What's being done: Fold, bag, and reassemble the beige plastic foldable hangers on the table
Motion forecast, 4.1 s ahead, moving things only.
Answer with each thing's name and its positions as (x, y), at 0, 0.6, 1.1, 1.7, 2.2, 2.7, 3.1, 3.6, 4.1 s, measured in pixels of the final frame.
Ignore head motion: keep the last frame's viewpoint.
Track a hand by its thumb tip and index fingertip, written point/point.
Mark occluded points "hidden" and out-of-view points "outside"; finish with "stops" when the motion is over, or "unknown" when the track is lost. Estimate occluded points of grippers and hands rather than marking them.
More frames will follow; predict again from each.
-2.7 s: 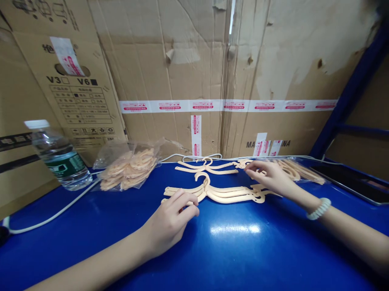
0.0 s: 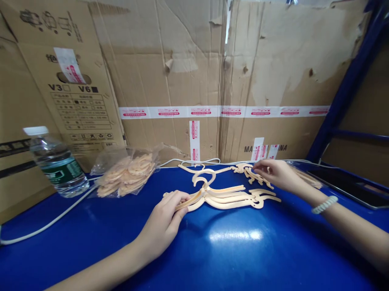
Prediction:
beige hanger end piece: hidden (265, 175) (264, 169) (249, 168) (257, 168) (250, 174) (250, 175) (253, 168) (263, 168)
left hand: (186, 205)/(193, 205) (188, 206)/(194, 206) (188, 205)/(194, 204) (188, 205)/(194, 204) (188, 205)/(194, 204) (188, 206)/(195, 205) (188, 207)/(197, 205) (189, 205)/(197, 203) (180, 196)/(186, 197)
right hand: (253, 170)/(253, 172) (255, 178)/(261, 182) (258, 166)/(261, 172) (250, 170)/(256, 174) (249, 181)/(247, 174) (246, 185)/(245, 188) (243, 187)/(247, 189) (241, 184)/(249, 180) (261, 166)/(259, 165)

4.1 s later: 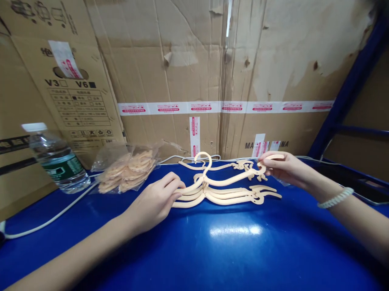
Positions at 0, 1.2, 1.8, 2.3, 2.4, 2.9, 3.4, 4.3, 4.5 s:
beige foldable hanger: (204, 178) (206, 199) stops
beige hanger end piece: (264, 164) (263, 196) (263, 199) hidden hidden hidden (265, 192) stops
left hand: (180, 192)/(186, 193) (186, 207)/(182, 215) (199, 232)/(203, 235) (202, 240)/(211, 234) (202, 241)/(211, 233) (202, 240)/(211, 231) (201, 238)/(208, 239) (198, 241)/(198, 250) (192, 222)/(192, 230)
right hand: (262, 162)/(260, 161) (255, 197)/(259, 198) (247, 195)/(252, 197) (243, 205)/(249, 206) (243, 204)/(249, 205) (240, 206)/(246, 208) (230, 231)/(235, 238) stops

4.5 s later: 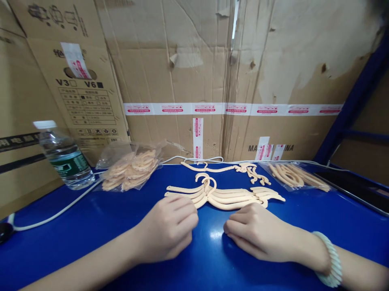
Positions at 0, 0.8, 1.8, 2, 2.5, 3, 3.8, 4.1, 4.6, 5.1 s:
beige foldable hanger: (205, 169) (207, 169) (201, 172) (205, 181) (198, 181) (203, 188) (204, 190) (203, 184) (202, 181) (211, 209)
beige hanger end piece: hidden (269, 179) (263, 179) (267, 176) (253, 168) (251, 176) (252, 174) (255, 171) (267, 178) (275, 211)
left hand: (192, 224)/(192, 232) (195, 174)/(198, 167) (182, 190)/(185, 186) (183, 203)/(193, 197) (180, 201)/(193, 194) (180, 202)/(195, 196) (180, 202)/(192, 198) (181, 204)/(194, 197) (181, 201)/(188, 198) (184, 215)/(188, 221)
right hand: (230, 233)/(236, 241) (240, 236)/(236, 243) (261, 181)/(271, 186) (261, 178)/(273, 182) (249, 182)/(254, 180) (246, 187)/(249, 191) (240, 193)/(249, 191) (241, 188)/(250, 187) (269, 178)/(265, 176) (267, 205)/(264, 201)

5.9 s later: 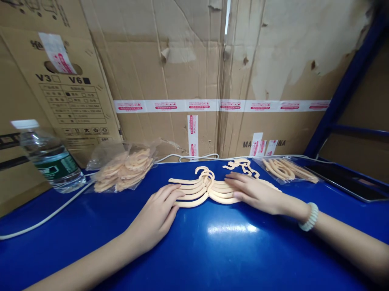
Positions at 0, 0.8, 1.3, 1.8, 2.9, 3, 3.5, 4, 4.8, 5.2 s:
beige foldable hanger: (208, 191) (207, 190) (208, 189) (215, 181) (211, 176) (211, 176) (208, 178) stops
beige foldable hanger: (208, 194) (208, 194) (208, 193) (215, 185) (213, 182) stops
stack of beige hangers: (207, 183) (206, 182) (206, 180) (213, 174) (209, 170) stops
beige hanger end piece: (269, 208) (268, 197) (272, 195) (272, 182) (259, 177) stops
beige hanger end piece: hidden hidden hidden hidden hidden hidden hidden (233, 162) (224, 162) (195, 202)
left hand: (176, 203)/(186, 197) (177, 205)/(187, 190) (183, 205)/(190, 187) (191, 194)/(196, 180) (197, 236)/(199, 198) (198, 232)/(198, 196) (197, 228)/(203, 199) (196, 236)/(213, 222) (197, 201)/(201, 200) (203, 213)/(199, 220)
right hand: (234, 189)/(225, 178) (235, 169)/(231, 162) (225, 205)/(221, 181) (230, 191)/(226, 173) (233, 209)/(229, 181) (232, 211)/(228, 181) (231, 198)/(228, 175) (239, 163)/(232, 167) (228, 160)/(230, 164) (203, 194)/(209, 201)

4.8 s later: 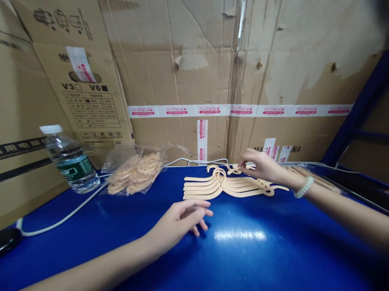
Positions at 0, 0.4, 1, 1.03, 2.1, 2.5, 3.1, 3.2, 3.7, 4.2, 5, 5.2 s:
beige foldable hanger: (222, 189) (222, 189) (222, 189) (222, 189) (240, 196) (237, 202) (238, 175) (236, 179) (230, 210) (225, 198) stops
beige hanger end piece: (274, 188) (274, 188) (278, 188) (278, 188) hidden hidden hidden hidden hidden (298, 207) (288, 207) (286, 205)
beige hanger end piece: (236, 169) (208, 211) (180, 192) (179, 190) (176, 194) (169, 198) (170, 189) (173, 194) (165, 231) (165, 214) stops
left hand: (210, 211)/(213, 209) (217, 225)/(212, 230) (201, 206)/(194, 206) (200, 204)/(193, 204) (190, 205)/(183, 208) (185, 210)/(177, 211) (196, 219)/(195, 221) (208, 249)/(214, 252) outside/(228, 254) (215, 277)/(223, 236) (215, 288)/(224, 240) (217, 290)/(223, 241)
right hand: (240, 167)/(242, 171) (216, 203)/(222, 210) (243, 194)/(241, 195) (243, 194)/(241, 196) (255, 200)/(252, 197) (253, 208)/(251, 207) (252, 198)/(250, 195) (251, 200)/(251, 200) (255, 219)/(257, 226) (246, 206)/(247, 208) (287, 206)/(290, 207) (286, 205)/(290, 206)

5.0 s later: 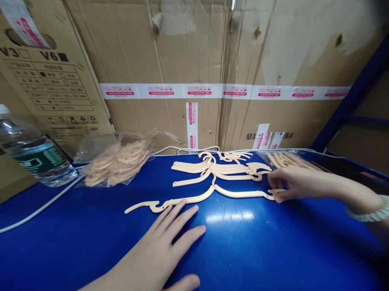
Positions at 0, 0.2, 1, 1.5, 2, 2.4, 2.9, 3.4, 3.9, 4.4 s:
beige hanger end piece: hidden hidden hidden hidden (236, 156) (233, 156) (235, 153) (215, 200) (182, 206) (147, 178)
left hand: (198, 281)/(210, 231) (199, 284)/(209, 232) (199, 283)/(206, 231) (198, 273)/(205, 229) (195, 265)/(208, 232) (193, 265)/(208, 235) (194, 264)/(207, 239) (188, 213)/(201, 211) (187, 228)/(183, 226) (168, 194)/(162, 191)
right hand: (275, 192)/(279, 193) (274, 192)/(279, 192) (271, 189)/(274, 186) (273, 186)/(275, 186) (255, 164)/(251, 164) (235, 162)/(236, 164) (235, 155)/(233, 155) (225, 181)/(224, 176) (219, 174)/(213, 168) (233, 171)/(236, 173)

